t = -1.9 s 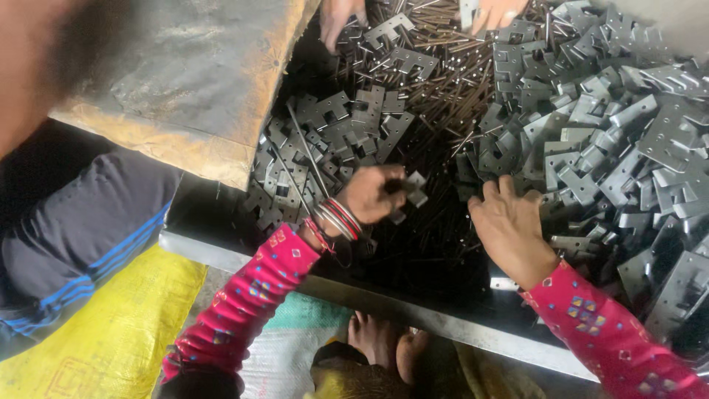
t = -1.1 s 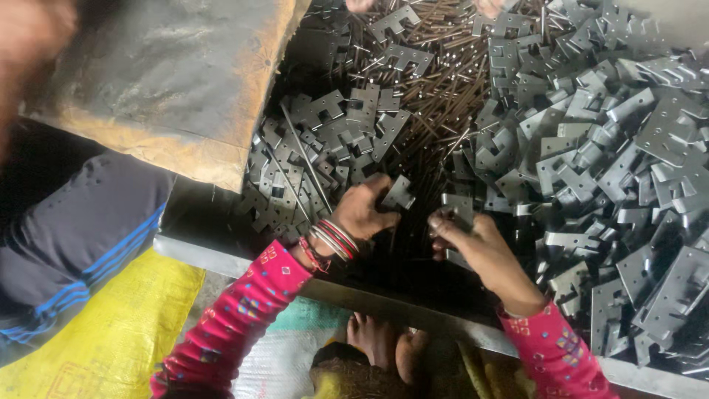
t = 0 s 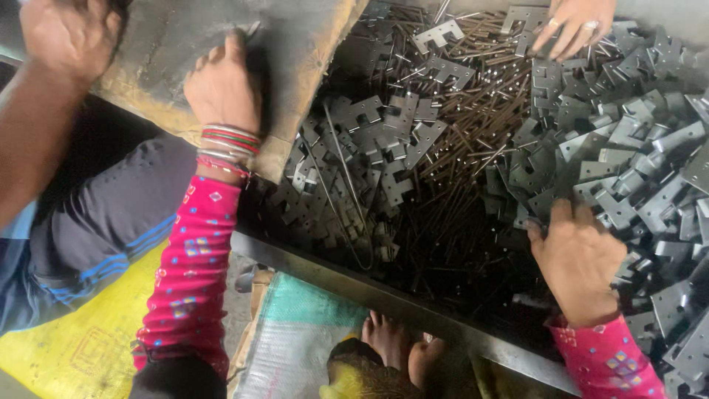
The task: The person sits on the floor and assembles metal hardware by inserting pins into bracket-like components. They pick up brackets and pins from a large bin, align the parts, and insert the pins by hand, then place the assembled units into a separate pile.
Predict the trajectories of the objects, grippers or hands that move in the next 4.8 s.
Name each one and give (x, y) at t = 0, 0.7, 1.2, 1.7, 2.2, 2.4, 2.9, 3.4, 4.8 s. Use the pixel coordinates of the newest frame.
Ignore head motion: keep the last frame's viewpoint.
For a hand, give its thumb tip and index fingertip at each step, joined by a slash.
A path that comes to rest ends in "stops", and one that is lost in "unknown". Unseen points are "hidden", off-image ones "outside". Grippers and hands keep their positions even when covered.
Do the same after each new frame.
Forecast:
small steel hinge leaf: (241, 39) (237, 64) (237, 64) (237, 64) (237, 64) (237, 64) (237, 64) hidden hidden
notched steel hinge leaf: (248, 39) (247, 70) (247, 70) (247, 70) (247, 70) (247, 70) (247, 70) hidden hidden
notched steel hinge leaf: hidden hidden (510, 225) (428, 269) (545, 223) (510, 243) (416, 200) (400, 144) (254, 74)
small steel hinge leaf: hidden hidden hidden (409, 162) (385, 148) (423, 183) (412, 199) (395, 145) (244, 69)
left hand: (243, 72)/(242, 42) (398, 203)/(406, 184) (409, 190)/(404, 158) (393, 163)/(396, 149) (381, 136)/(387, 138) (427, 177)/(429, 167) (402, 221)/(406, 192) (361, 171)/(373, 140) (398, 211)/(411, 202)
right hand: (535, 225)/(559, 215) (542, 230)/(558, 229) (557, 220)/(560, 220) (434, 277)/(430, 261) (510, 224)/(504, 215) (508, 219)/(489, 209) (505, 268)/(517, 262) (514, 242)/(502, 239) (444, 298)/(436, 269)

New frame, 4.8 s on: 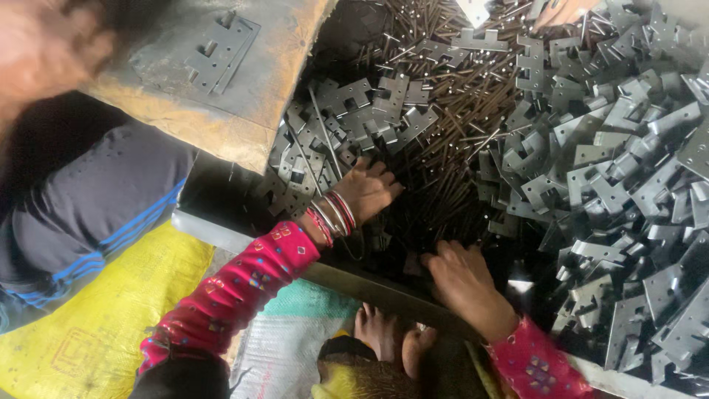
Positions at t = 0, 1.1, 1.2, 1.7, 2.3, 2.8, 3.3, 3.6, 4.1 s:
long U-shaped metal tongs: (321, 166) (321, 166) (321, 166) (321, 166) (326, 151) (337, 171) (297, 189) (341, 219) (399, 231)
left hand: (386, 198)/(398, 188) (347, 207)/(361, 201) (345, 208)/(359, 198) (307, 192)/(300, 172) (275, 206)/(263, 191) (273, 208)/(261, 194) (264, 207)/(251, 189) (264, 208)/(249, 189) (273, 210)/(262, 196)
right hand: (434, 284)/(425, 256) (486, 230)/(481, 235) (479, 230)/(482, 232) (385, 232)/(405, 199) (352, 194)/(365, 148) (389, 202)/(375, 160) (334, 222)/(324, 172) (392, 257)/(368, 207) (447, 281)/(432, 221)

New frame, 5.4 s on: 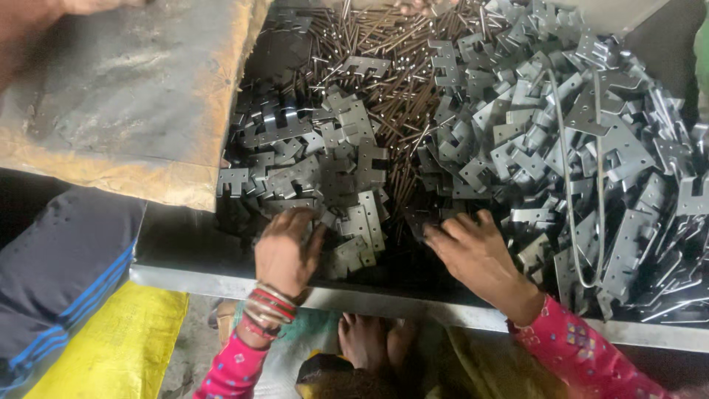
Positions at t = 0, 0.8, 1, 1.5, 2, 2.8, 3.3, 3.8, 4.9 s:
three-pronged steel hinge leaf: (421, 223) (359, 237) (359, 242) (371, 261) (332, 248) (202, 355) hidden hidden hidden
left hand: (320, 231)/(313, 217) (340, 233)/(338, 219) (340, 238)/(336, 224) (354, 252)/(354, 239) (308, 247)/(307, 232) (176, 365)/(171, 350) outside outside (345, 256)/(347, 243)
right hand: (440, 243)/(433, 225) (397, 275)/(396, 253) (395, 265)/(396, 241) (395, 261)/(387, 257) (388, 284)/(392, 277) (379, 277)/(398, 266) unknown

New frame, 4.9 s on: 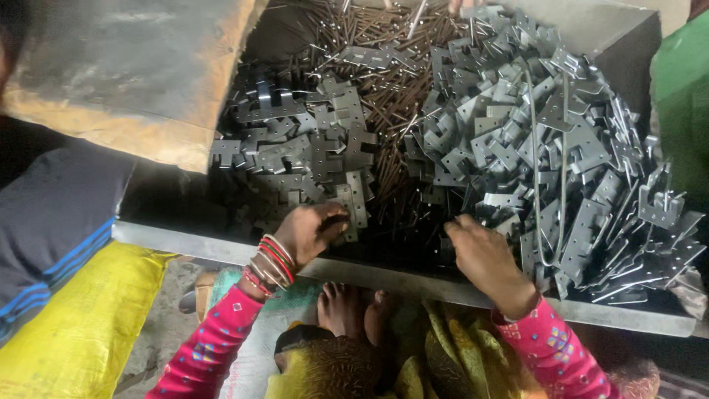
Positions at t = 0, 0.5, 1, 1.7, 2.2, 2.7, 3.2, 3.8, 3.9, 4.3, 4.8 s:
notched steel hinge leaf: hidden (437, 202) (428, 212) (520, 157) (402, 218) (496, 200) (358, 156) (121, 54) (133, 57) stops
small steel hinge leaf: hidden hidden hidden hidden (330, 133) (339, 146) (354, 158) (111, 52) (121, 53) stops
notched steel hinge leaf: hidden hidden hidden hidden hidden hidden hidden (481, 222) (475, 225) (471, 191) (448, 209)
left hand: (344, 221)/(345, 210) (342, 218)/(343, 206) (342, 214)/(341, 205) (330, 189)/(334, 176) (332, 157)/(307, 155) (333, 155)/(332, 147) (337, 188)/(338, 163) (195, 91)/(177, 73) (259, 127)/(257, 111) (343, 201)/(344, 184) (346, 211)/(341, 180)
right hand: (455, 241)/(446, 229) (453, 191)/(455, 189) (457, 196)/(453, 197) (522, 194)/(521, 183) (407, 230)/(410, 218) (479, 191)/(468, 185) (466, 214)/(479, 194) (488, 212)/(489, 195) (484, 213)/(484, 195) (531, 185)/(525, 184) (443, 211)/(436, 203)

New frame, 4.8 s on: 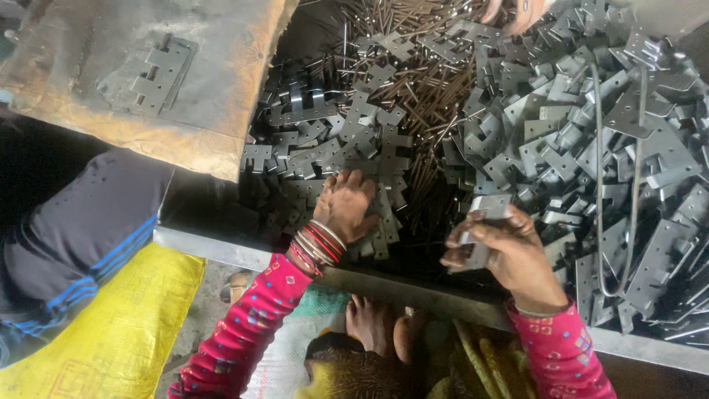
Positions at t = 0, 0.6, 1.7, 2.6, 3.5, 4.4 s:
notched steel hinge leaf: (484, 227) (471, 227) (405, 206) (152, 63) (151, 80) (151, 80)
left hand: (374, 219)/(369, 186) (385, 227)/(392, 207) (394, 226)/(386, 198) (158, 69)/(138, 62) (362, 236)/(365, 214) (358, 205)/(359, 189)
right hand: (479, 230)/(470, 221) (441, 224)/(444, 214) (413, 229)/(414, 207) (506, 185)/(524, 183) (443, 211)/(434, 207) (461, 195)/(441, 193)

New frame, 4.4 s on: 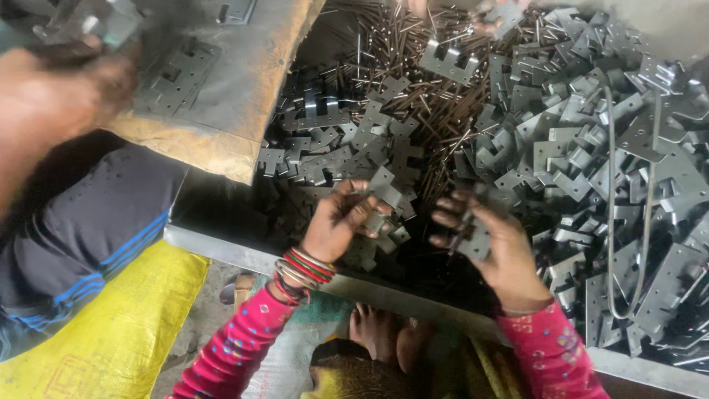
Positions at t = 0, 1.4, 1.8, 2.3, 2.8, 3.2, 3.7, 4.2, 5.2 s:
notched steel hinge leaf: (479, 227) (210, 48) (187, 62) (185, 71) stops
small steel hinge leaf: (381, 199) (202, 50) (165, 55) (146, 66) stops
notched steel hinge leaf: hidden (458, 212) (462, 214) (554, 217) (426, 227) (479, 212) (481, 222) (397, 197) (403, 201)
small steel hinge leaf: hidden hidden hidden hidden hidden (386, 188) (370, 173) (391, 203) (398, 206)
metal hinge pin: hidden hidden hidden hidden hidden (444, 227) (460, 229) hidden hidden
left hand: (375, 205)/(376, 190) (202, 93)/(193, 52) (163, 58)/(152, 44) (374, 184)/(385, 171) (373, 181)/(381, 163) (375, 196)/(372, 179) (370, 176)/(376, 167) (385, 213)/(391, 193) (387, 222)/(392, 198)
right hand: (479, 200)/(458, 197) (485, 211)/(488, 205) (485, 211)/(486, 199) (601, 177)/(535, 176) (440, 236)/(439, 228) (458, 217)/(462, 210) (473, 202)/(455, 196) (467, 203)/(482, 190) (481, 191)/(488, 182)

